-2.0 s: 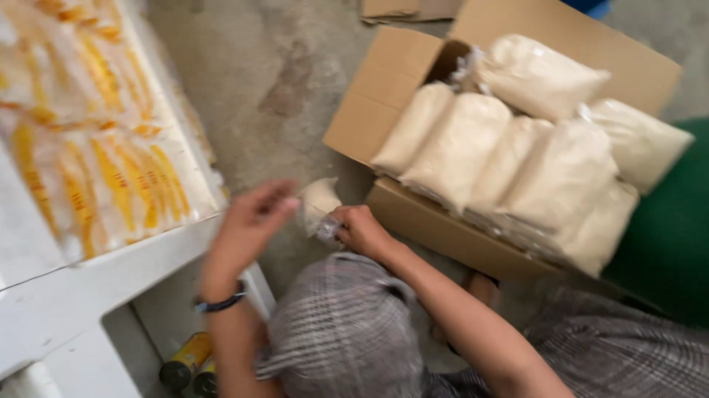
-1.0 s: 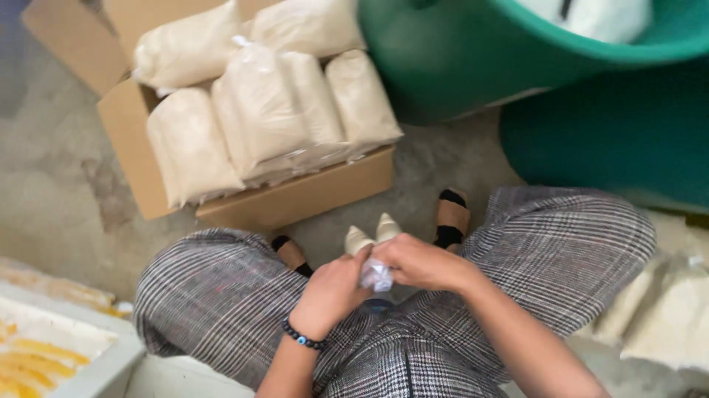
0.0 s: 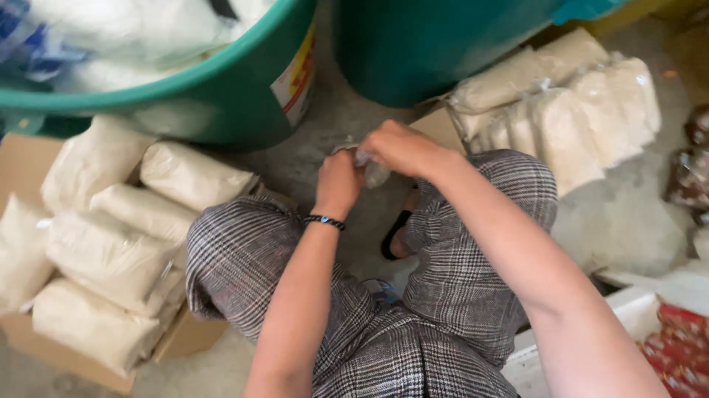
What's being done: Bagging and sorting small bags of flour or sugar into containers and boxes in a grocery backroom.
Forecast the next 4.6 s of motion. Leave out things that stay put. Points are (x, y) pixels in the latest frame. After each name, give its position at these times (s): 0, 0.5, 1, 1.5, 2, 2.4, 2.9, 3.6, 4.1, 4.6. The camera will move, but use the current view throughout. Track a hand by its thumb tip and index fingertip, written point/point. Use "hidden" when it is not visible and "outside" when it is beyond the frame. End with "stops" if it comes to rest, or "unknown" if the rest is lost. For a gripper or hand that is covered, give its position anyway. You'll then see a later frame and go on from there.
small clear bag of beige sugar: (377, 174) (368, 159) (362, 138) (355, 142) (351, 139) (357, 145) (358, 137) (372, 137) (388, 137) (341, 118)
small clear bag of beige sugar: (346, 150) hidden hidden hidden hidden (330, 139) (312, 125) (308, 114) stops
left hand: (362, 164)/(360, 155) (357, 156)/(355, 149) (347, 128)/(342, 125) (332, 129)/(332, 118) (316, 119)/(311, 114) (320, 126)/(318, 126) (303, 103)/(296, 90) (386, 149)/(381, 118) (370, 139)/(369, 116) (241, 106)/(287, 83)
right hand: (375, 160)/(363, 158) (375, 150)/(363, 145) (351, 119)/(345, 116) (352, 121)/(350, 128) (350, 116)/(353, 120) (362, 131)/(368, 133) (373, 118)/(373, 118) (373, 130)/(369, 118) (333, 166)/(326, 148) (389, 109)/(382, 79)

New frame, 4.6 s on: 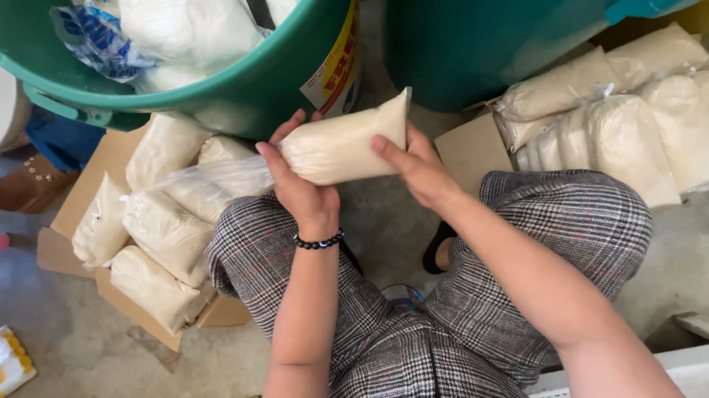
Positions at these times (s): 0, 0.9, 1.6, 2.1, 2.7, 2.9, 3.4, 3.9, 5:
small clear bag of beige sugar: (345, 145) (337, 151) (333, 157) (384, 145) (385, 161) (386, 158) (393, 149) (535, 333) (413, 215)
left hand: (258, 148)/(295, 122) (252, 152)/(291, 130) (290, 138)/(319, 130) (397, 149)/(391, 139) (374, 134)/(379, 132) (383, 146)/(382, 137) (394, 160)/(393, 145) (424, 320)/(432, 314) (464, 239)/(468, 225)
right hand: (382, 132)/(383, 103) (398, 93)/(367, 95) (414, 129)/(428, 138) (355, 184)/(343, 170) (342, 247)/(320, 242) (402, 178)/(384, 153) (447, 166)/(457, 177) (409, 314)/(389, 318) (520, 221)/(519, 214)

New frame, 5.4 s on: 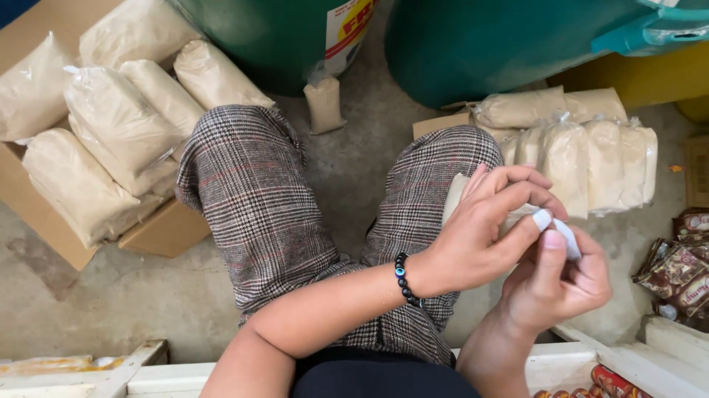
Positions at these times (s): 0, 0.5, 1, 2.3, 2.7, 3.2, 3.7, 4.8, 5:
small clear bag of beige sugar: (463, 197) (492, 209) (488, 219) (464, 209) (498, 226) (512, 254) (432, 254) (393, 194) (383, 189)
left hand: (538, 226)/(547, 221) (524, 236)/(529, 221) (522, 251)/(516, 242) (517, 260)/(526, 249) (518, 243)/(520, 221) (506, 237)/(515, 227) (454, 191)/(453, 211) (386, 179)/(390, 184) (380, 175)/(373, 190)
right hand: (558, 236)/(550, 238) (533, 236)/(543, 233) (532, 239)/(541, 237) (528, 252)/(536, 240) (539, 237)/(555, 232) (541, 226)/(559, 219) (473, 171)/(486, 167) (397, 200)/(392, 204) (390, 206)/(392, 208)

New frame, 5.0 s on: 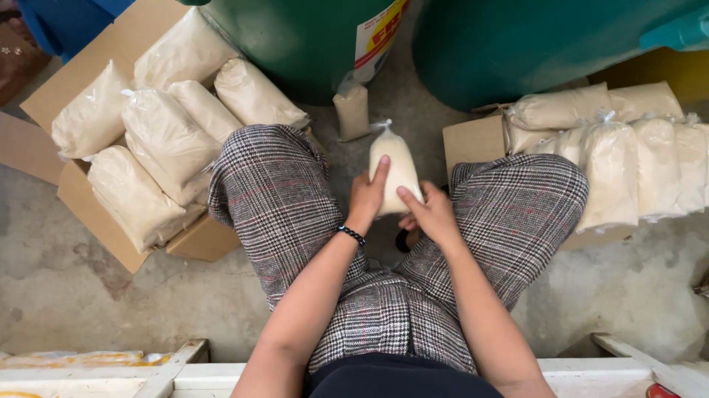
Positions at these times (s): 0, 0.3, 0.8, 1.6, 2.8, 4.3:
small clear bag of beige sugar: (393, 174) (396, 170) (405, 173) (408, 183) (422, 205) (345, 186)
left hand: (387, 161)/(386, 176) (386, 162)/(386, 176) (402, 172)/(394, 159) (410, 182)/(397, 156) (424, 199)/(414, 174) (335, 171)/(333, 166)
right hand: (399, 188)/(404, 191) (399, 189)/(400, 196) (414, 180)/(409, 174) (412, 181)/(414, 171) (437, 170)/(433, 169) (362, 203)/(366, 196)

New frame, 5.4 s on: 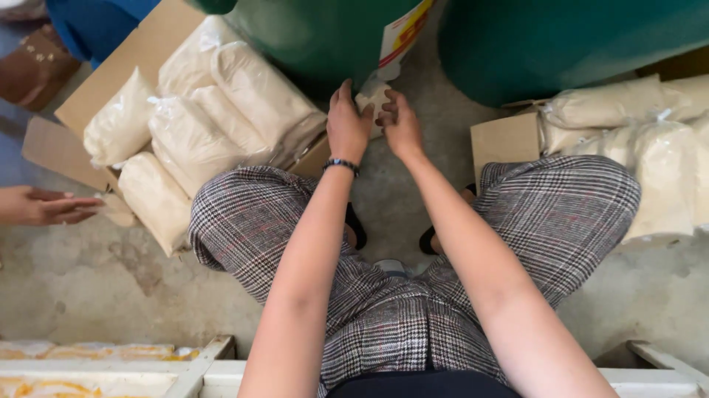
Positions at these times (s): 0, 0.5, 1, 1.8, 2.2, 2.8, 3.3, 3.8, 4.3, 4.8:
small clear bag of beige sugar: (373, 108) (382, 128) (436, 194) (418, 198) (423, 170) (366, 157) (373, 159) (377, 161) (356, 157) (375, 162)
left hand: (369, 106)/(350, 80) (378, 117)/(379, 110) (455, 191)/(448, 179) (436, 229)/(435, 169) (427, 201)/(427, 168) (299, 151)/(331, 131) (300, 156)/(333, 133) (303, 161)/(334, 136) (282, 158)/(311, 134) (352, 167)/(362, 151)
right hand: (383, 114)/(385, 91) (404, 133)/(417, 93) (463, 191)/(468, 182) (434, 202)/(426, 194) (383, 224)/(367, 217) (432, 150)/(443, 119) (415, 159)/(403, 141) (436, 141)/(413, 131) (401, 189)/(391, 177) (388, 200)/(404, 145)

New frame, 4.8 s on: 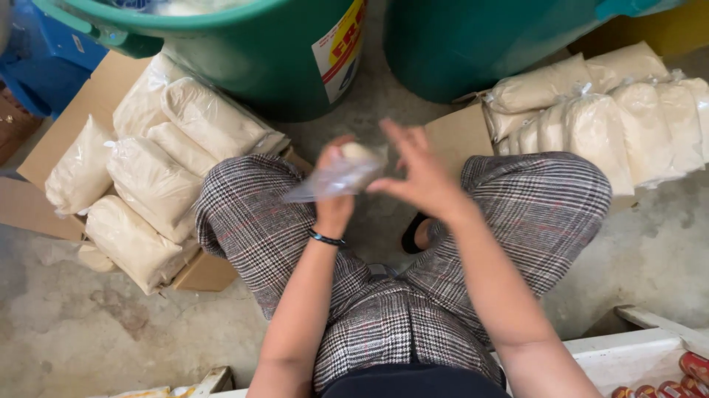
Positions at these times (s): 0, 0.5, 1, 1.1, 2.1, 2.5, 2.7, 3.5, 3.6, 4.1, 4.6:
small clear bag of beige sugar: (359, 161) (363, 152) (357, 165) (354, 166) (377, 159) (519, 301) (417, 293) (379, 191) (383, 184) (378, 191) (389, 176)
left hand: (337, 158)/(346, 145) (360, 150)/(357, 128) (331, 148)/(344, 139) (329, 142)/(345, 139) (383, 176)/(385, 165) (412, 288)/(420, 283) (414, 285)/(423, 274) (382, 202)/(387, 192) (379, 199)/(384, 189) (373, 192)/(378, 185) (398, 191)/(394, 184)
right hand: (372, 183)/(382, 132) (340, 213)/(337, 198) (342, 249)/(328, 238) (340, 265)/(322, 252) (410, 195)/(412, 214) (450, 281)/(421, 295) (433, 246)/(426, 233) (398, 193)/(389, 197) (393, 193)/(386, 193) (380, 204)/(389, 195) (408, 193)/(424, 192)

